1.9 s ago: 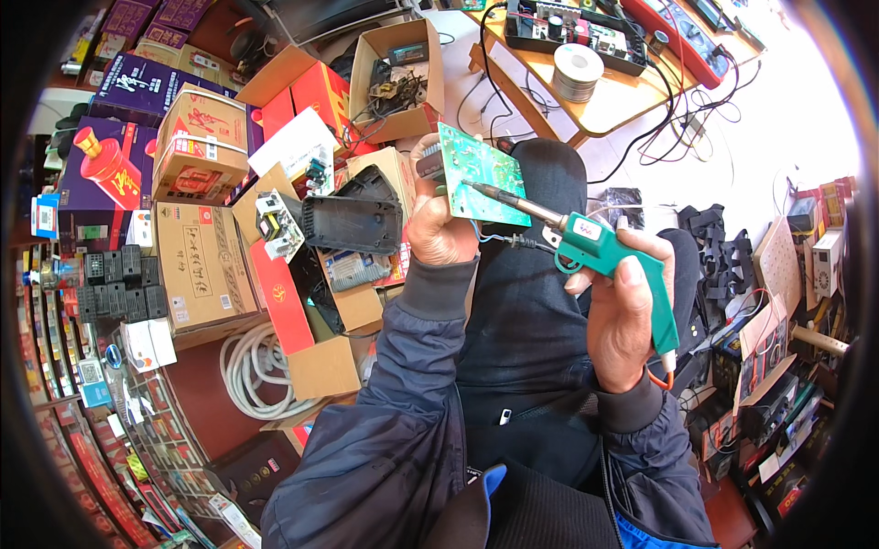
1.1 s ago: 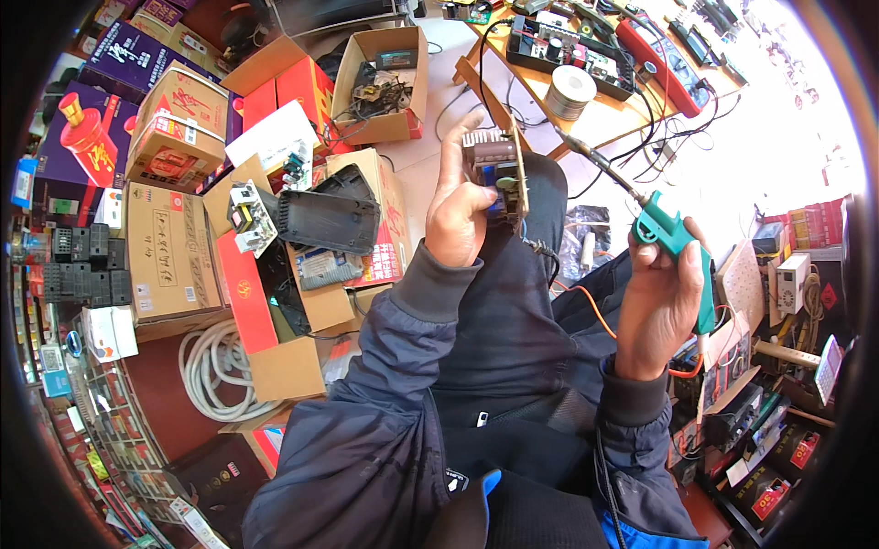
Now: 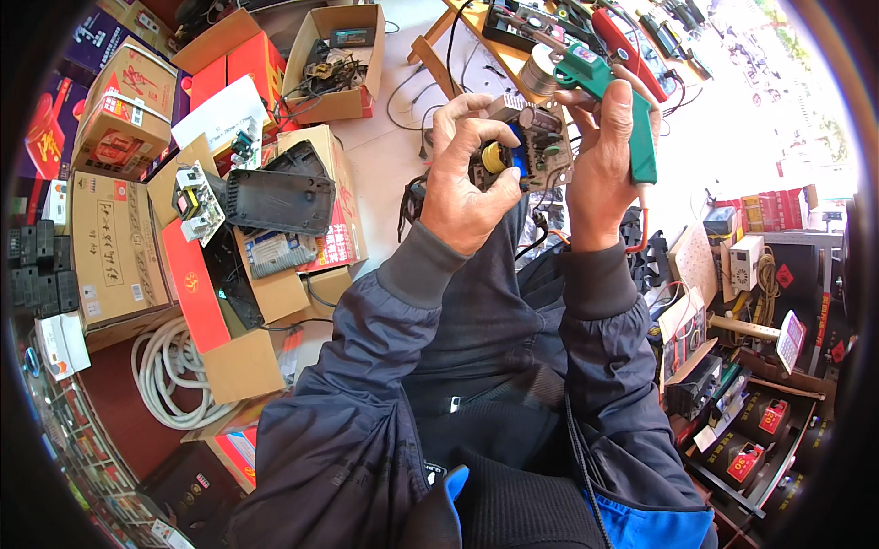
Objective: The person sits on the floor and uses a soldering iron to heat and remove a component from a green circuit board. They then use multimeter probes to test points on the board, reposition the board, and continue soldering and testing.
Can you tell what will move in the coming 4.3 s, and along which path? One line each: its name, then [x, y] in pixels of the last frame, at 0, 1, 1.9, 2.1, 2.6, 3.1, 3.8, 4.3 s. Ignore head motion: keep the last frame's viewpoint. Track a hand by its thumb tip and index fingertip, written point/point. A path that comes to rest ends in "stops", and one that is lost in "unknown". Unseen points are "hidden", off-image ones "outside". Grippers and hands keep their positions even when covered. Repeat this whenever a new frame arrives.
green soldering gun: [586, 70] [567, 73] [561, 93] [559, 92] [566, 97] [583, 97] [574, 95] [570, 99]
green circuit board: [525, 143] [515, 142] [513, 155] [510, 155] [516, 159] stops
small green electronic component: hidden hidden hidden hidden [526, 196] [544, 194] [537, 180] [534, 185]
left hand: [509, 179]/[511, 141] [528, 168]/[518, 153] [521, 199]/[519, 175] [515, 205]/[518, 176] [516, 212]/[519, 186] [519, 213]/[522, 192] [534, 249]/[523, 192] [508, 249]/[516, 209]
right hand: [623, 86]/[615, 69] [600, 88]/[598, 72] [595, 127]/[599, 97] [600, 136]/[600, 100] [613, 142]/[605, 105] [641, 143]/[623, 105] [620, 132]/[615, 97] [614, 133]/[609, 100]

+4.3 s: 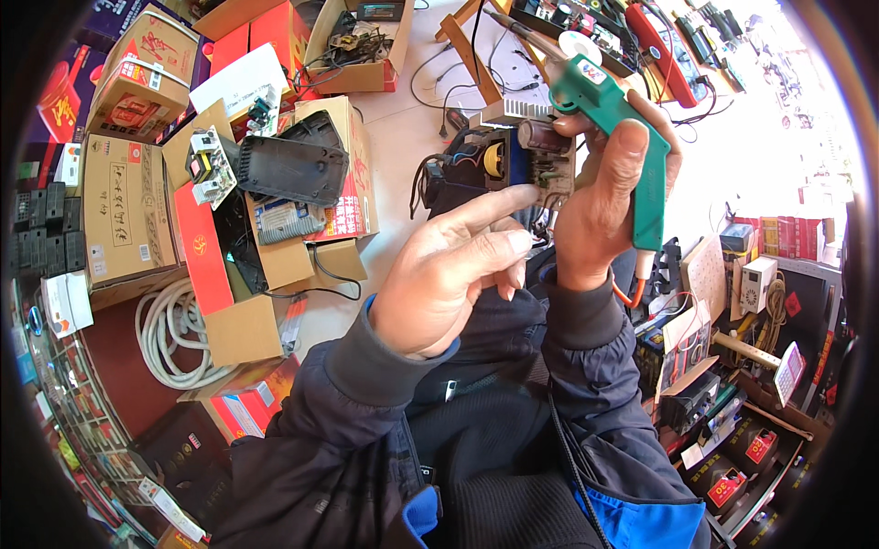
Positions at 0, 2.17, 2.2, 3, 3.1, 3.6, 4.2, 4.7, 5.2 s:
green soldering gun: [592, 89] [583, 91] [583, 92] [571, 75] [583, 80] [629, 215] [576, 223] stops
green circuit board: [530, 151] [525, 147] [526, 147] [525, 137] [511, 137] [460, 134] stops
small green electronic component: [547, 176] [540, 179] [541, 179] [525, 163] [512, 152] hidden hidden hidden hidden
left hand: [513, 239]/[527, 199] [522, 194]/[524, 172] [522, 193]/[525, 171] [523, 175]/[514, 157] [514, 164]/[501, 146] [421, 151]/[402, 123] [414, 155]/[396, 136] stops
right hand: [635, 130]/[634, 95] [624, 136]/[622, 99] [622, 135]/[623, 99] [607, 113]/[613, 80] [628, 123]/[622, 85] [670, 249]/[660, 211] [610, 262]/[609, 222] [608, 258]/[601, 217] [611, 256]/[603, 216]

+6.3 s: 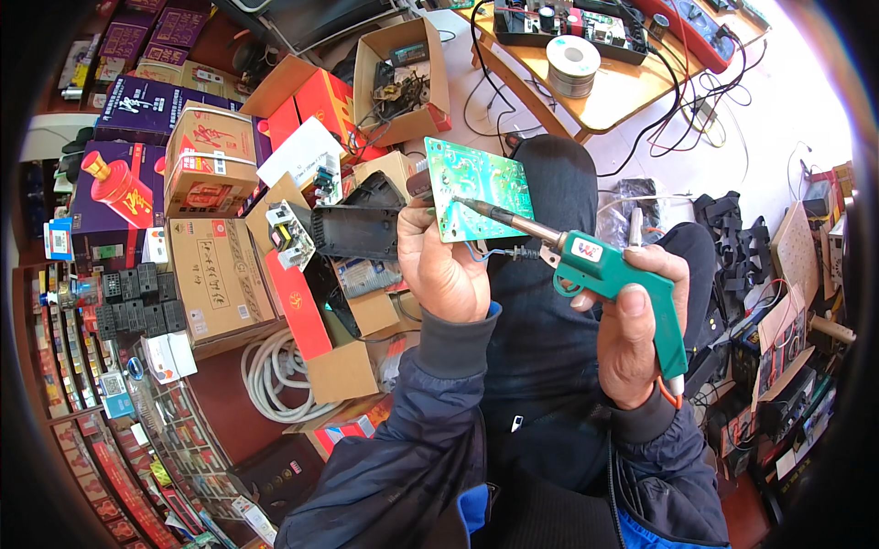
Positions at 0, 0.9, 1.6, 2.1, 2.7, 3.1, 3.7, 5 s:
green soldering gun: [591, 262] [586, 269] [654, 261] [698, 165] [541, 83] [533, 90] [577, 98] [623, 123]
green circuit board: [478, 189] [478, 192] [482, 188] [499, 182] [518, 187] [524, 186] [529, 198] [554, 193]
small green electronic component: hidden hidden hidden [464, 205] [515, 215] [528, 209] [464, 180] hidden
left hand: [429, 217]/[425, 210] [422, 218]/[423, 212] [423, 218]/[424, 220] [463, 219]/[454, 216] [519, 225]/[504, 214] [535, 220]/[514, 211] [471, 191]/[453, 190] outside
right hand: [631, 294]/[629, 249] [625, 302]/[626, 254] [705, 298]/[690, 241] [755, 234]/[738, 165] [560, 126]/[586, 63] [567, 135]/[587, 73] [617, 151]/[630, 87] [658, 183]/[672, 128]

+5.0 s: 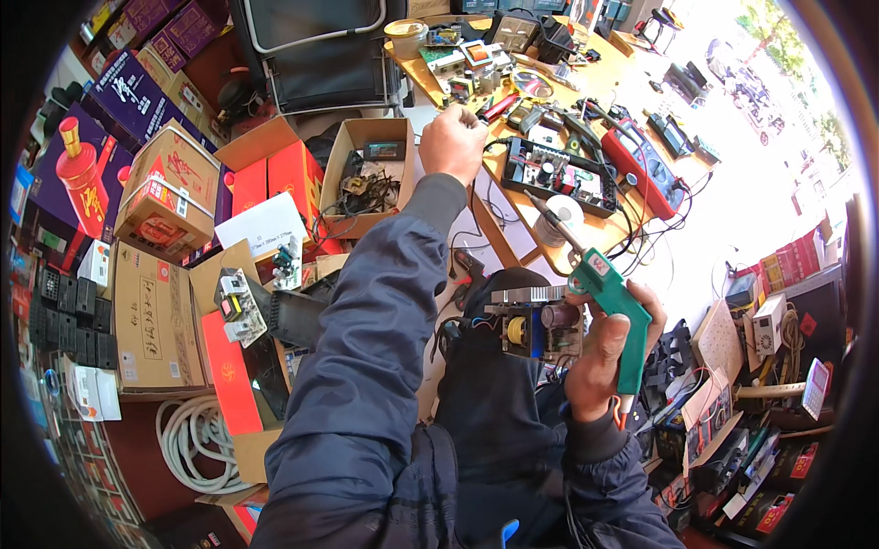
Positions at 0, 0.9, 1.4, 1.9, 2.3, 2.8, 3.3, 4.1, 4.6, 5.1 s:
green soldering gun: [599, 279] [594, 280] [582, 287] [590, 286] [586, 283] [587, 281] [568, 295] [590, 287] [573, 294] [531, 281]
green circuit board: [538, 327] [534, 329] [542, 327] [541, 324] [537, 323] [540, 324] [525, 339] [559, 318] [530, 321] [498, 338]
left hand: [479, 124]/[475, 127] [489, 123]/[491, 120] [480, 125]/[480, 123] [472, 128]/[471, 130] [484, 125]/[474, 126] [466, 247]/[466, 219] [523, 381]/[503, 277] [518, 397]/[508, 272] [530, 385]/[505, 290] [496, 387]/[472, 282]
right hand: [621, 325]/[630, 279] [614, 328]/[624, 279] [588, 337]/[608, 292] [607, 338]/[619, 288] [605, 334]/[618, 284] [605, 332]/[621, 286] [571, 340]/[597, 295] [600, 336]/[620, 292] [574, 358]/[603, 303] [508, 341]/[569, 283]

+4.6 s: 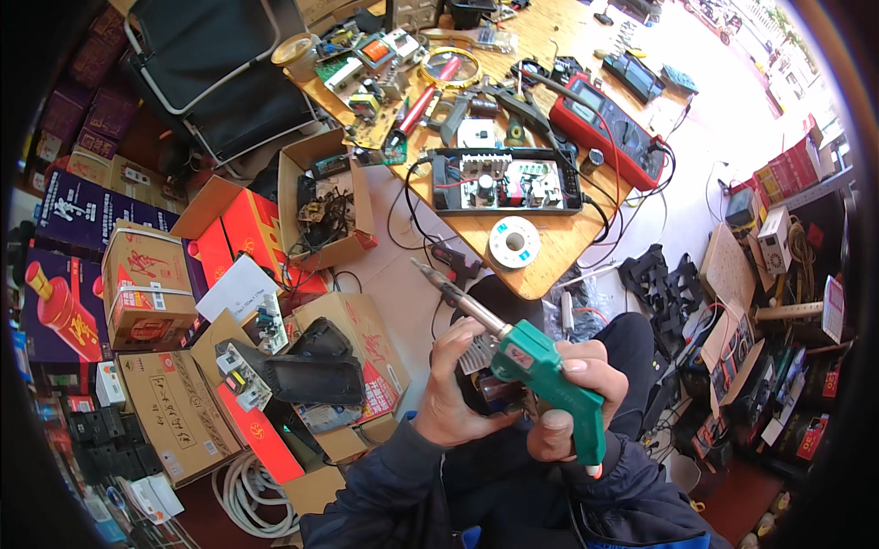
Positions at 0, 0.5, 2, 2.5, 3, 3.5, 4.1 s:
green soldering gun: [532, 360] [472, 372] [687, 354] [687, 363] [683, 360] [684, 362] [700, 323]
green circuit board: [494, 380] [454, 408] [358, 393] [405, 378] [479, 354] [466, 357] [466, 357]
left hand: [522, 408]/[468, 337] [487, 420]/[433, 333] [401, 463]/[303, 370] [455, 433]/[401, 358] [504, 393]/[469, 328] [503, 390]/[463, 319] [385, 390]/[356, 357]
right hand: [537, 433]/[569, 362] [463, 429]/[512, 378] [711, 385]/[704, 349] [709, 393]/[704, 356] [705, 389]/[701, 354] [708, 389]/[704, 355] [725, 347]/[722, 322]

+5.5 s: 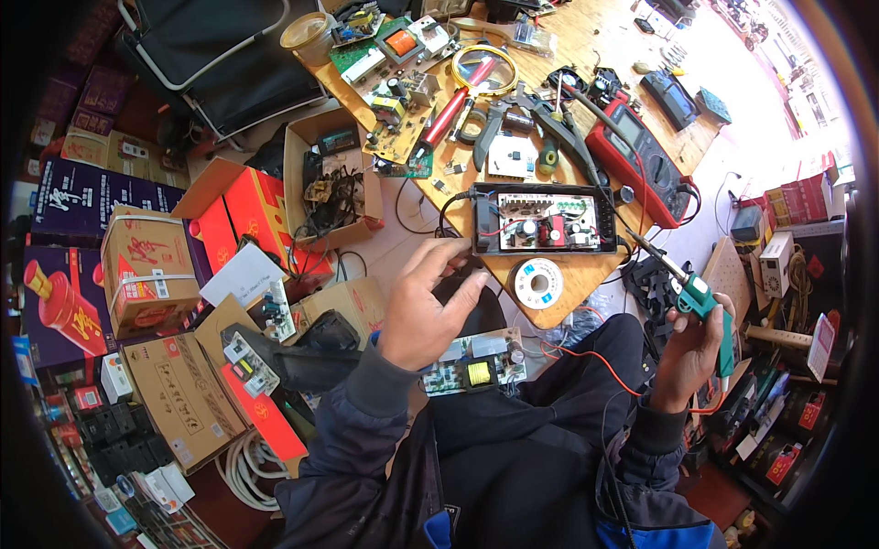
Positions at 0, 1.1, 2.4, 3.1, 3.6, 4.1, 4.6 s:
green soldering gun: [696, 295] [705, 322] [769, 247] [735, 36] [708, 12] [685, 36] [701, 38]
left hand: [481, 276]/[470, 243] [492, 157]/[490, 154] [393, 439]/[396, 429] [345, 409]/[346, 404] [347, 410]/[347, 405] [345, 417]/[343, 411] [354, 416]/[354, 409]
right hand: [723, 311]/[718, 294] [726, 341]/[725, 321] [767, 260]/[760, 246] [740, 20]/[728, 34] outside/[708, 4] [685, 11]/[683, 25] [619, 83]/[633, 85]

